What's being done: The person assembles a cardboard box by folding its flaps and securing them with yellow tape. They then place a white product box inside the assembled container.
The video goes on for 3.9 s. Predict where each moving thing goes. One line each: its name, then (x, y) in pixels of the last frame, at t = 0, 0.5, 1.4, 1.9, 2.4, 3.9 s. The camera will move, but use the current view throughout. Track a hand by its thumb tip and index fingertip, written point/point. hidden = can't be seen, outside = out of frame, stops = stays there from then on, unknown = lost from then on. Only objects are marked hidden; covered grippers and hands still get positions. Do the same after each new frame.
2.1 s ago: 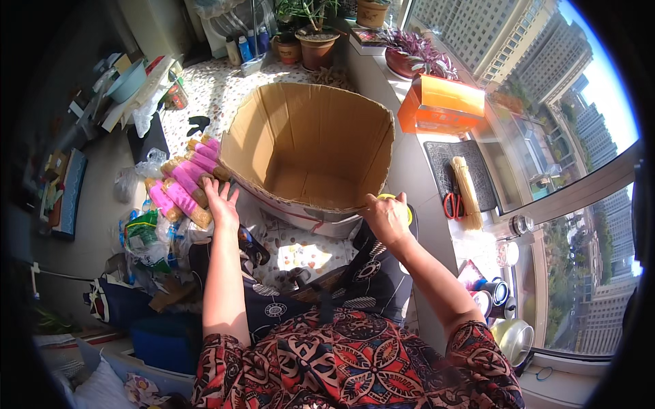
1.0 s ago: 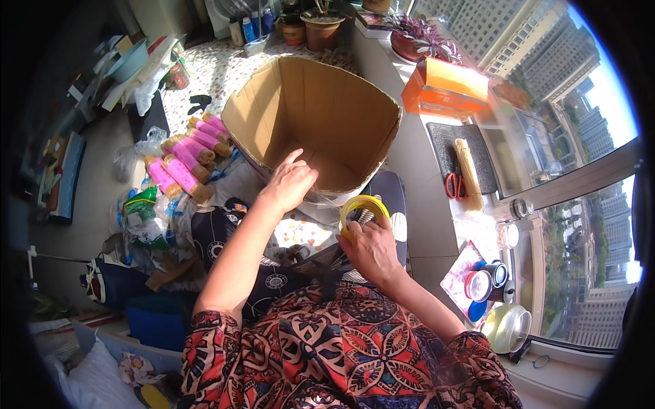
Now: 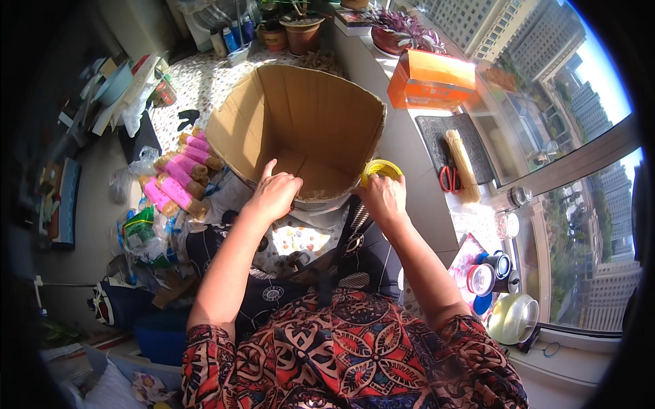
open cardboard box: (298, 141) (297, 136) (287, 156) (286, 158) (281, 158) (280, 155)
yellow tape roll: (382, 175) (379, 178) (421, 155) (401, 145) (379, 136) (388, 133)
left hand: (288, 205)/(292, 193) (346, 187)/(346, 189) (278, 236)/(281, 233) (272, 239)/(276, 240) (266, 245)/(270, 242) (272, 244)/(275, 242)
right hand: (355, 191)/(371, 189) (360, 196)/(372, 189) (415, 179)/(423, 171) (395, 169)/(401, 160) (377, 160)/(380, 151) (383, 157)/(386, 147)

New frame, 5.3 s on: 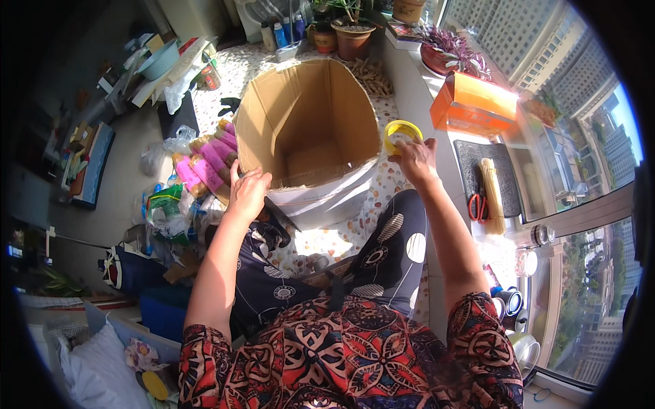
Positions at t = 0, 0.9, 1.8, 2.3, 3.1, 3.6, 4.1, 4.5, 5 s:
open cardboard box: (307, 141) (312, 133) (314, 131) (313, 132) (312, 158) (309, 158) (305, 159) (306, 159) (348, 146)
yellow tape roll: (402, 137) (405, 137) (423, 160) (398, 134) (406, 185) (404, 150) (394, 137) (405, 142) (417, 191)
left hand: (262, 189)/(265, 185) (347, 192)/(333, 165) (363, 168)/(363, 165) (357, 176)/(357, 173) (322, 231)/(323, 231) (320, 235)/(321, 239) (320, 237)/(323, 239) (319, 231)/(324, 234) (283, 179)/(283, 183)
right hand: (391, 156)/(397, 148) (396, 156)/(400, 150) (406, 179)/(414, 173) (388, 154)/(394, 149) (417, 201)/(414, 197) (413, 168)/(410, 163) (386, 151)/(387, 132) (386, 156)/(383, 156) (401, 203)/(391, 178)

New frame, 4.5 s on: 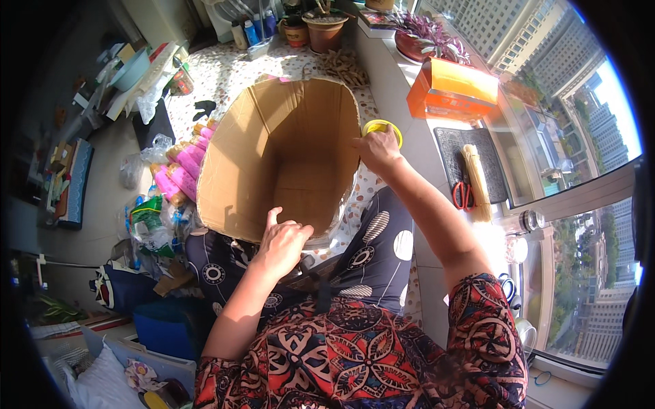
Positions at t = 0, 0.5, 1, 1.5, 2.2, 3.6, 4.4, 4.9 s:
open cardboard box: (279, 162) (321, 145) (320, 146) (317, 148) (316, 146) (316, 136) (301, 143) (307, 148)
yellow tape roll: (382, 134) (398, 185) (396, 206) (432, 180) (423, 160) (421, 155) (386, 169) (410, 175)
left hand: (298, 235)/(304, 237) (257, 184)/(257, 189) (277, 205)/(277, 202) (262, 204)/(262, 198) (259, 203)/(260, 199) (341, 191)/(334, 164) (310, 196)/(309, 192) (317, 201)/(320, 199)
right hand: (363, 150)/(360, 151) (381, 198)/(369, 174) (383, 227)/(377, 195) (414, 201)/(420, 193) (396, 169)/(415, 168) (396, 156)/(408, 160) (364, 182)/(381, 175) (412, 201)/(413, 190)

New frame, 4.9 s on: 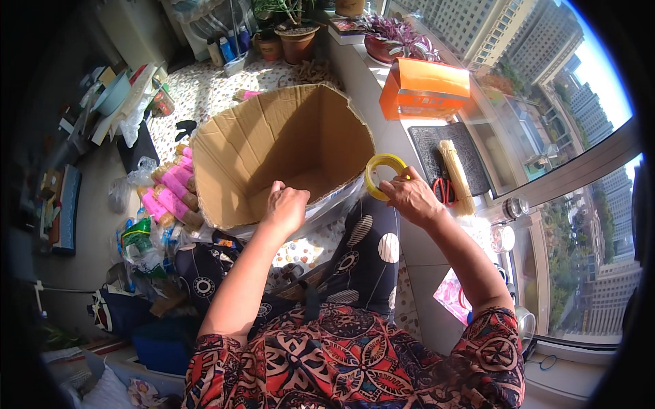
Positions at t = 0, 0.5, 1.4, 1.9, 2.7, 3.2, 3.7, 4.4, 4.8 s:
open cardboard box: (281, 161) (286, 160) (285, 160) (282, 160) (293, 155) (296, 145) stops
yellow tape roll: (387, 177) (400, 145) (389, 139) (391, 144) (385, 160) (380, 179) (383, 168) (387, 156) (390, 156)
red-handled scissors: (440, 185) (440, 185) (440, 185) (440, 185) (435, 187) (433, 188) (431, 218) (386, 202) (387, 194)
left hand: (296, 211)/(298, 209) (290, 213)/(293, 215) (293, 219)/(294, 209) (310, 213)/(295, 175) (316, 204)/(306, 161) (394, 182)/(390, 165) (396, 168)/(394, 162) (397, 155)/(397, 151) (403, 154)/(402, 151)
right hand: (389, 202)/(389, 191) (405, 160)/(405, 160) (387, 157)/(389, 150) (386, 165)/(390, 150) (420, 174)/(433, 169) (441, 192)/(443, 189) (425, 223)/(434, 223) (372, 204)/(382, 194) (376, 193)/(376, 193)

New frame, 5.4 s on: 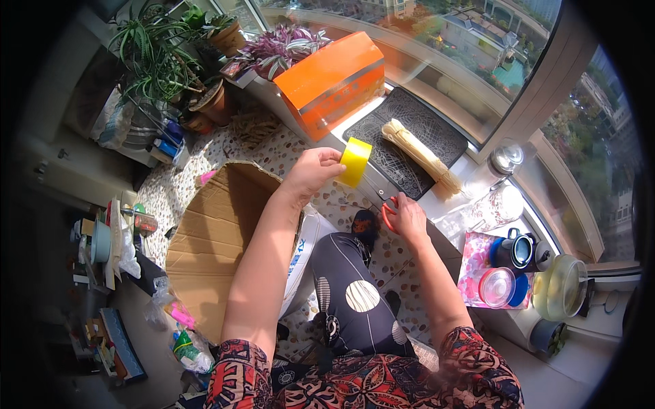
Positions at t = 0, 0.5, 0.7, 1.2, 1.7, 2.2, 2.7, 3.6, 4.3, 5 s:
yellow tape roll: (354, 162) (319, 161) (319, 167) (308, 184) (302, 195) (342, 159) (366, 133) stops
red-handled scissors: (387, 203) (406, 176) (400, 183) stops
left hand: (346, 167)/(348, 161) (289, 168)/(296, 162) (296, 181)/(305, 170) (312, 214)/(308, 200) (306, 223)/(302, 208) (343, 211)/(324, 188) (276, 320)/(238, 308) (290, 284)/(276, 270) (266, 229)/(268, 215) (295, 202)/(301, 198)
right hand: (383, 212)/(398, 204) (377, 182)/(381, 168) (331, 187)/(354, 155) (332, 208)/(345, 179) (326, 214)/(343, 190) (355, 188)/(359, 170) (366, 142)/(365, 130) (330, 199)/(332, 196) (333, 200)/(325, 188) (356, 235)/(354, 236)

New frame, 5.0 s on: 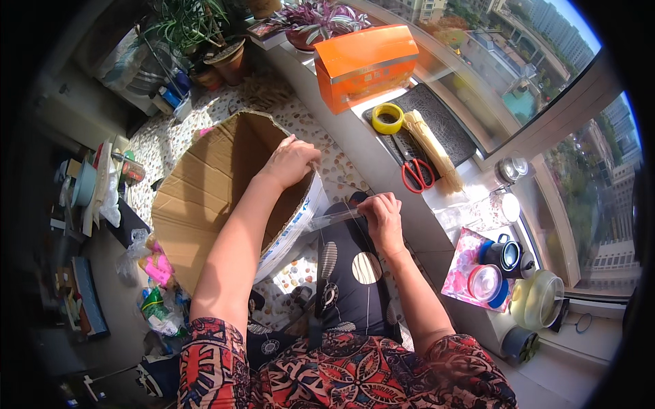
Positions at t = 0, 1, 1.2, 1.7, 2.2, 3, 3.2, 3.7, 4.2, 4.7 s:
left hand: (308, 165)/(315, 162) (313, 175)/(319, 156) (313, 168)/(323, 146) (322, 209)/(300, 184) (317, 203)/(310, 190) (310, 212)/(305, 216) (310, 210)/(304, 214) (312, 208)/(305, 212) (318, 210)/(309, 208) (317, 206)/(313, 213)
right hand: (364, 208)/(363, 208) (325, 171)/(325, 168) (321, 168)/(322, 165) (331, 170)/(327, 161) (327, 203)/(323, 181) (343, 198)/(326, 182) (346, 198)/(323, 181) (342, 179)/(326, 174) (335, 198)/(316, 190) (329, 202)/(324, 194)

